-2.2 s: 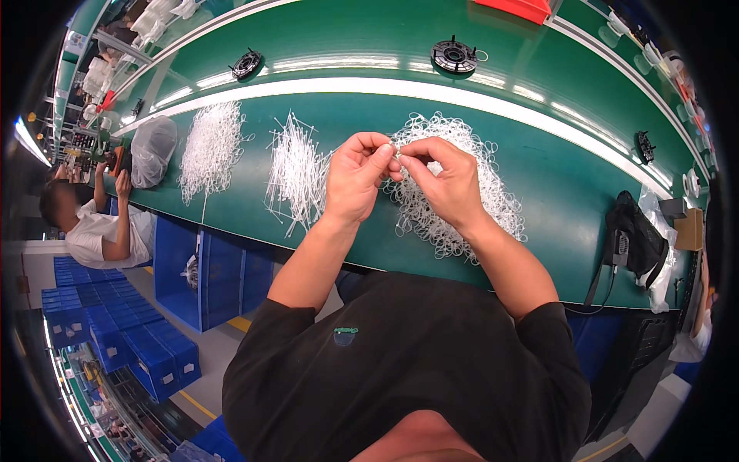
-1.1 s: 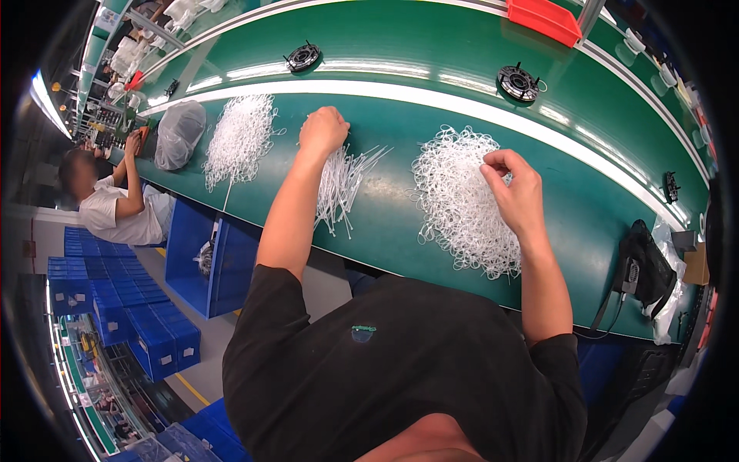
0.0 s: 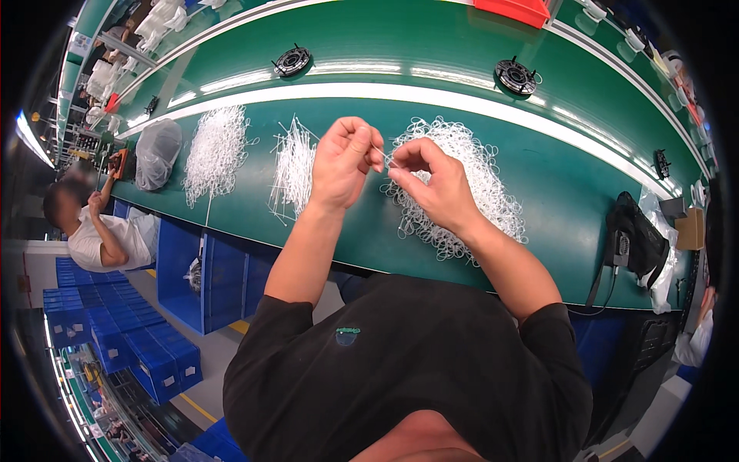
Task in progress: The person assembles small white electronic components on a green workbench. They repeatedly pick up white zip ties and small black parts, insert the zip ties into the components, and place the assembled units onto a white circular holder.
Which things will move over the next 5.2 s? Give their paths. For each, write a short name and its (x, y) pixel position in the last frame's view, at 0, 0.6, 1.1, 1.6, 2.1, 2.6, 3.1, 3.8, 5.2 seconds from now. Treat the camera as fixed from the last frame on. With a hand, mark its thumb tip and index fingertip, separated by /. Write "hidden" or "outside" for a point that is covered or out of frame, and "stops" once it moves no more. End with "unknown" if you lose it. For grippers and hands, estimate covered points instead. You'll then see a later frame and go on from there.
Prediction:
white zip tie: (382, 154) (403, 154) (404, 160) (440, 157) hidden hidden hidden hidden hidden
white zip tie: hidden hidden hidden hidden hidden hidden (337, 148) (414, 148) (405, 159)
left hand: (361, 129)/(366, 130) (389, 149)/(391, 142) (394, 158)/(396, 152) (358, 145)/(355, 144) (335, 156)/(332, 156) (320, 157)/(316, 155) (320, 161)/(320, 159) (400, 156)/(401, 149) (398, 158)/(397, 152)
right hand: (394, 173)/(400, 158) (413, 160)/(413, 153) (411, 163)/(412, 157) (443, 160)/(445, 154) (462, 156)/(465, 151) (461, 158)/(463, 153) (455, 161)/(458, 155) (426, 143)/(423, 139) (413, 164)/(413, 158)

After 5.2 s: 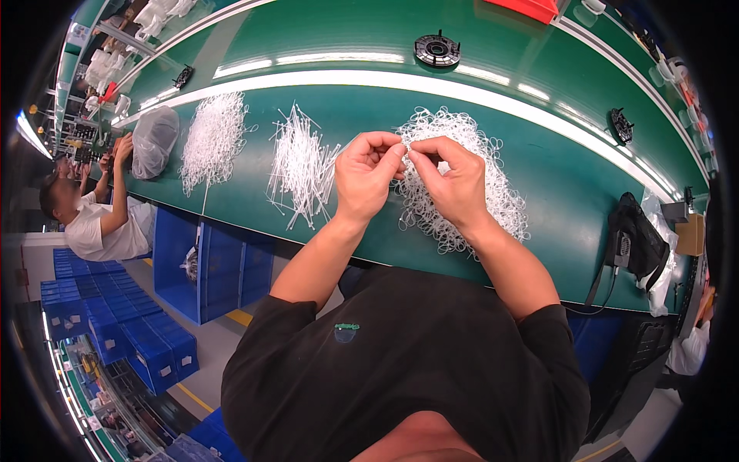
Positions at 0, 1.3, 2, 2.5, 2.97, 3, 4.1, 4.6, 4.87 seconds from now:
white zip tie: hidden hidden (413, 146) (405, 149) (414, 152) (418, 151) (498, 127) stops
white zip tie: hidden hidden hidden hidden hidden hidden (353, 124) (410, 144) (405, 143)
left hand: (400, 148)/(399, 141) (317, 114)/(314, 117) (400, 146)/(401, 140) (393, 140)/(394, 137) (409, 157)/(409, 149) (403, 153)/(402, 146) (346, 106)/(346, 109) (403, 146)/(405, 141) (394, 136)/(395, 133)
right hand: (416, 154)/(416, 149) (456, 150)/(460, 143) (420, 148)/(425, 141) (417, 154)/(415, 147) (421, 154)/(424, 149) (426, 152)/(430, 147) (415, 152)/(420, 137) (419, 142)/(423, 133) (415, 149)/(416, 143)

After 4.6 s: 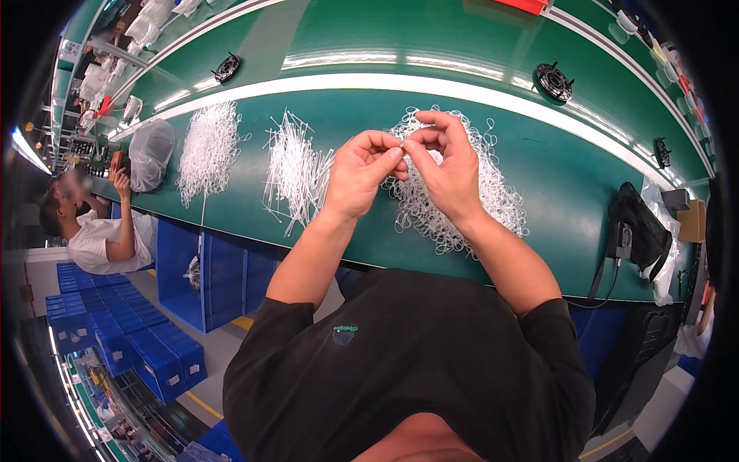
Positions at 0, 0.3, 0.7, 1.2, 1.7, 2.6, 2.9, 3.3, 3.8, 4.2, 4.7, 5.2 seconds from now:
white zip tie: (402, 146) (397, 145) (398, 149) (416, 148) hidden hidden hidden hidden hidden hidden hidden hidden
white zip tie: hidden hidden hidden hidden hidden hidden (328, 98) (395, 146) (400, 152) (409, 142) (403, 148) (423, 147)
left hand: (395, 148)/(396, 142) (385, 139)/(386, 135) (387, 141)/(387, 137) (368, 125)/(363, 124) (295, 113)/(287, 114) (298, 104)/(291, 105) (312, 81)/(315, 83) (382, 130)/(382, 123) (390, 139)/(388, 132) (402, 146)/(399, 141) (395, 143)/(392, 139) (382, 136)/(378, 133)
right hand: (410, 144)/(414, 134) (406, 150)/(407, 145) (406, 152)/(408, 146) (421, 152)/(425, 147) (449, 150)/(455, 146) (444, 156)/(449, 153) (425, 150)/(433, 136) (402, 156)/(407, 148) (407, 162)/(409, 154) (417, 143)/(421, 135) (411, 152)/(412, 146) (427, 149)/(431, 144)

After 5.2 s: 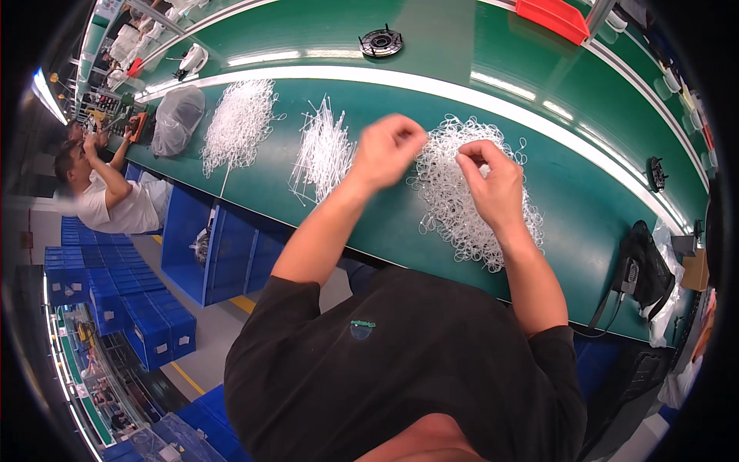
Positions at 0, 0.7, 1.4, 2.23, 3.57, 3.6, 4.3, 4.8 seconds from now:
left hand: (420, 137)/(415, 134) (343, 92)/(337, 94) (423, 133)/(423, 127) (437, 151)/(437, 145) (354, 102)/(348, 105) (358, 99)/(352, 103) (431, 144)/(434, 138) (431, 140)/(431, 136)
right hand: (462, 157)/(467, 152) (482, 157)/(487, 152) (444, 160)/(449, 152) (450, 154)/(452, 149) (482, 157)/(491, 144) (479, 157)/(489, 144) (450, 152)/(460, 136) (450, 154)/(449, 148)

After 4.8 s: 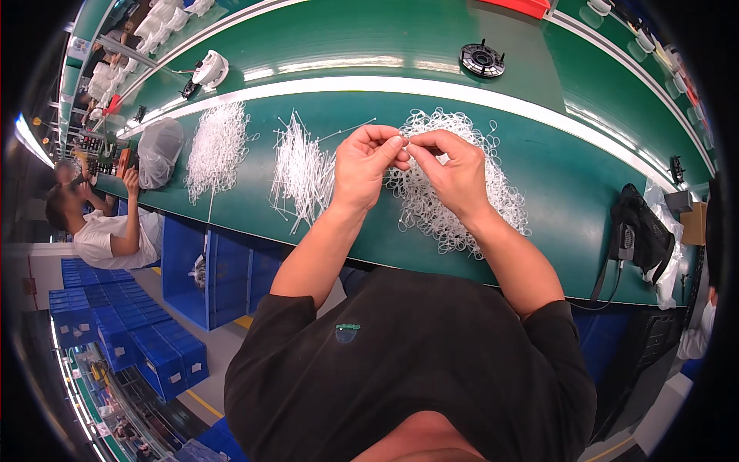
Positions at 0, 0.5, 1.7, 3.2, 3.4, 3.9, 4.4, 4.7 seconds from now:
white zip tie: hidden hidden (408, 120) (439, 139) hidden hidden hidden hidden
white zip tie: hidden hidden hidden hidden hidden (343, 110) (413, 141) (416, 140)
left hand: (396, 138)/(395, 133) (408, 151)/(409, 145) (393, 109)/(396, 107) (385, 132)/(379, 126) (336, 121)/(329, 118) (349, 104)/(345, 106) (403, 136)/(406, 131) (409, 142)/(410, 137)
right hand: (415, 148)/(414, 142) (416, 148)/(420, 143) (422, 147)/(429, 126) (444, 143)/(445, 137) (463, 137)/(466, 131) (445, 143)/(450, 133) (427, 147)/(433, 133) (423, 146)/(426, 139)

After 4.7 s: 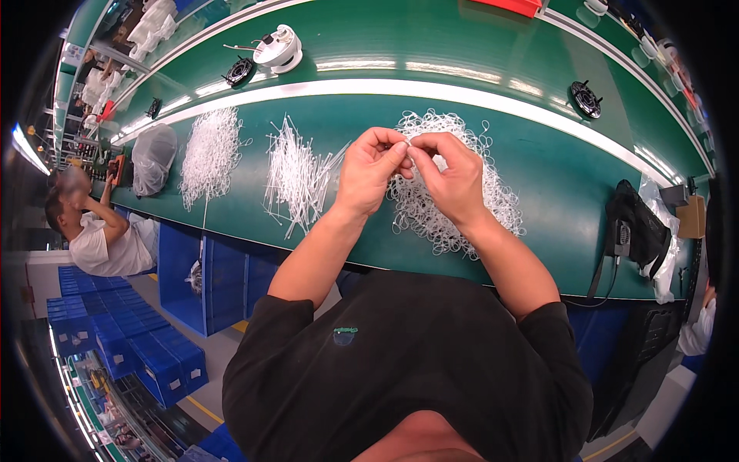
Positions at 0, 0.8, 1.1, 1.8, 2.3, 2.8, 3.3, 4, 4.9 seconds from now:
white zip tie: (409, 142) (409, 146) (408, 147) (410, 147) (431, 148) hidden hidden hidden hidden
white zip tie: hidden hidden hidden hidden hidden hidden hidden (369, 126) (404, 136)
left hand: (402, 144)/(403, 139) (401, 143)/(400, 139) (401, 146)/(401, 140) (400, 146)/(401, 141) (335, 112)/(327, 112) (291, 114)/(282, 113) (292, 112)/(286, 112) (341, 93)/(345, 95) (394, 133)/(394, 128)
right hand: (416, 148)/(419, 141) (416, 152)/(420, 147) (414, 153)/(419, 148) (413, 153)/(419, 145) (434, 147)/(441, 144) (442, 151)/(449, 147) (441, 155)/(448, 152) (392, 152)/(398, 132) (417, 146)/(415, 138)

